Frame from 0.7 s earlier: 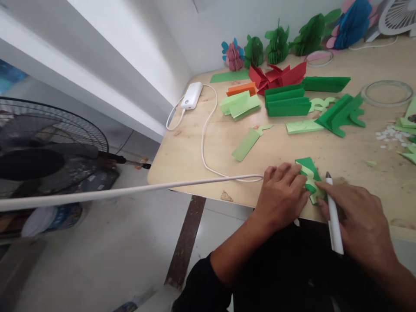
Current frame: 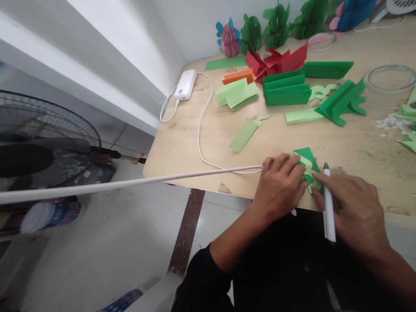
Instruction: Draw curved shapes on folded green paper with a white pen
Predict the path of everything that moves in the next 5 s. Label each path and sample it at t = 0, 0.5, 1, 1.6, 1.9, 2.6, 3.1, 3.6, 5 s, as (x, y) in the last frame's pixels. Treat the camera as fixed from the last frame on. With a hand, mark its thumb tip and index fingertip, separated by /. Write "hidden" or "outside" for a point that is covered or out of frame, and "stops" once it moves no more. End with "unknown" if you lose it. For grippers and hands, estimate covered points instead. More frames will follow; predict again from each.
white pen: (329, 204) (331, 203) (330, 203) (330, 204) (329, 204) (328, 207) (357, 197) (330, 193) (344, 180)
right hand: (314, 192)/(311, 177) (317, 191)/(314, 176) (317, 191)/(315, 175) (316, 192)/(313, 177) (314, 192)/(313, 178) (315, 196)/(313, 179) (327, 183)/(320, 165) (315, 181)/(308, 160) (310, 164)/(304, 155)

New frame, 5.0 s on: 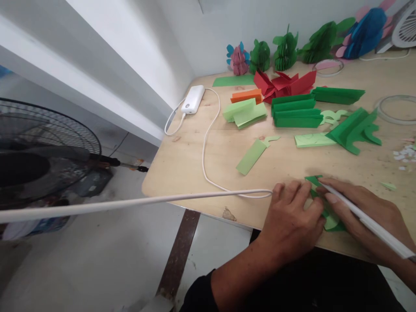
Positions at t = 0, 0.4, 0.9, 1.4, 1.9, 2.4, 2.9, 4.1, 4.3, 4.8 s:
white pen: (367, 221) (370, 193) (361, 184) (361, 185) (360, 185) (362, 189) (370, 198) (388, 221) (390, 225) (385, 252)
right hand: (327, 198)/(318, 184) (330, 183)/(323, 180) (321, 178)/(326, 180) (317, 178)/(322, 180) (318, 180)/(321, 181) (319, 183)/(322, 184) (328, 188)/(329, 189) (340, 204)/(342, 202) (342, 206)/(344, 205) (339, 219)/(328, 203)

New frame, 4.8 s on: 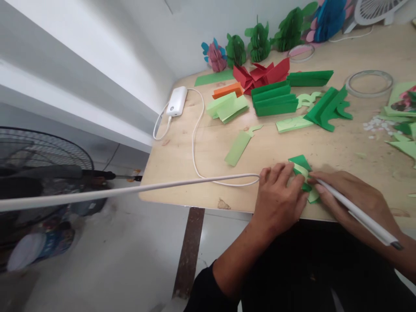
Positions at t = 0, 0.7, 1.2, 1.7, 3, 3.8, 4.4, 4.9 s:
white pen: (356, 211) (354, 213) (352, 213) (350, 213) (356, 181) (349, 176) stops
right hand: (318, 190)/(308, 178) (318, 192)/(308, 180) (318, 190)/(307, 178) (318, 190)/(310, 178) (317, 172)/(318, 173) (312, 167)/(311, 169) (309, 166)/(309, 168) (313, 168)/(310, 170)

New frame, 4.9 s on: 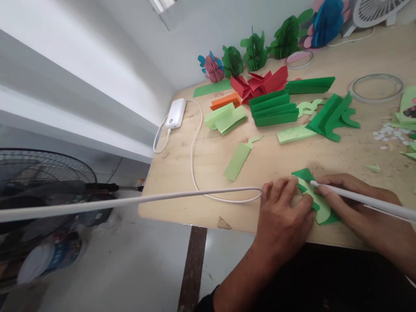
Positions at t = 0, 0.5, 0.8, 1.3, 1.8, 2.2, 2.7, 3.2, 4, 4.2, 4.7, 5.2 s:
white pen: (363, 198) (371, 208) (376, 214) (382, 218) (383, 223) (384, 226) (386, 214) (389, 220) (397, 230) (399, 232) (403, 236) (407, 241)
right hand: (321, 188)/(318, 187) (330, 196)/(326, 194) (333, 201)/(328, 196) (335, 202)/(329, 197) (336, 207)/(331, 201) (336, 209)/(332, 203) (334, 204)/(332, 200) (338, 207)/(336, 202) (346, 214)/(343, 206) (347, 215)/(344, 207) (349, 217)/(346, 209) (356, 218)/(347, 204)

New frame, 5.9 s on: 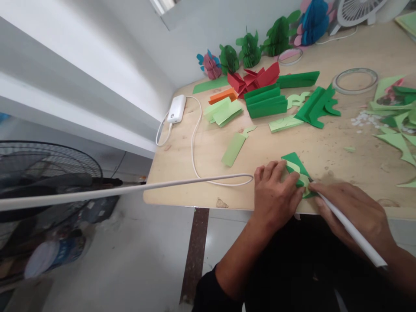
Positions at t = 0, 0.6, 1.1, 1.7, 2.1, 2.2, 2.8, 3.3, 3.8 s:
white pen: (351, 229) (367, 190) (362, 188) (361, 192) (362, 196) (362, 198) (364, 205) (366, 211) (366, 215)
right hand: (317, 202)/(307, 189) (322, 180)/(322, 178) (318, 179)/(322, 179) (320, 181)/(321, 181) (324, 184)/(323, 184) (323, 185)/(323, 184) (325, 190)/(324, 186) (325, 194)/(323, 188) (326, 197)/(325, 191)

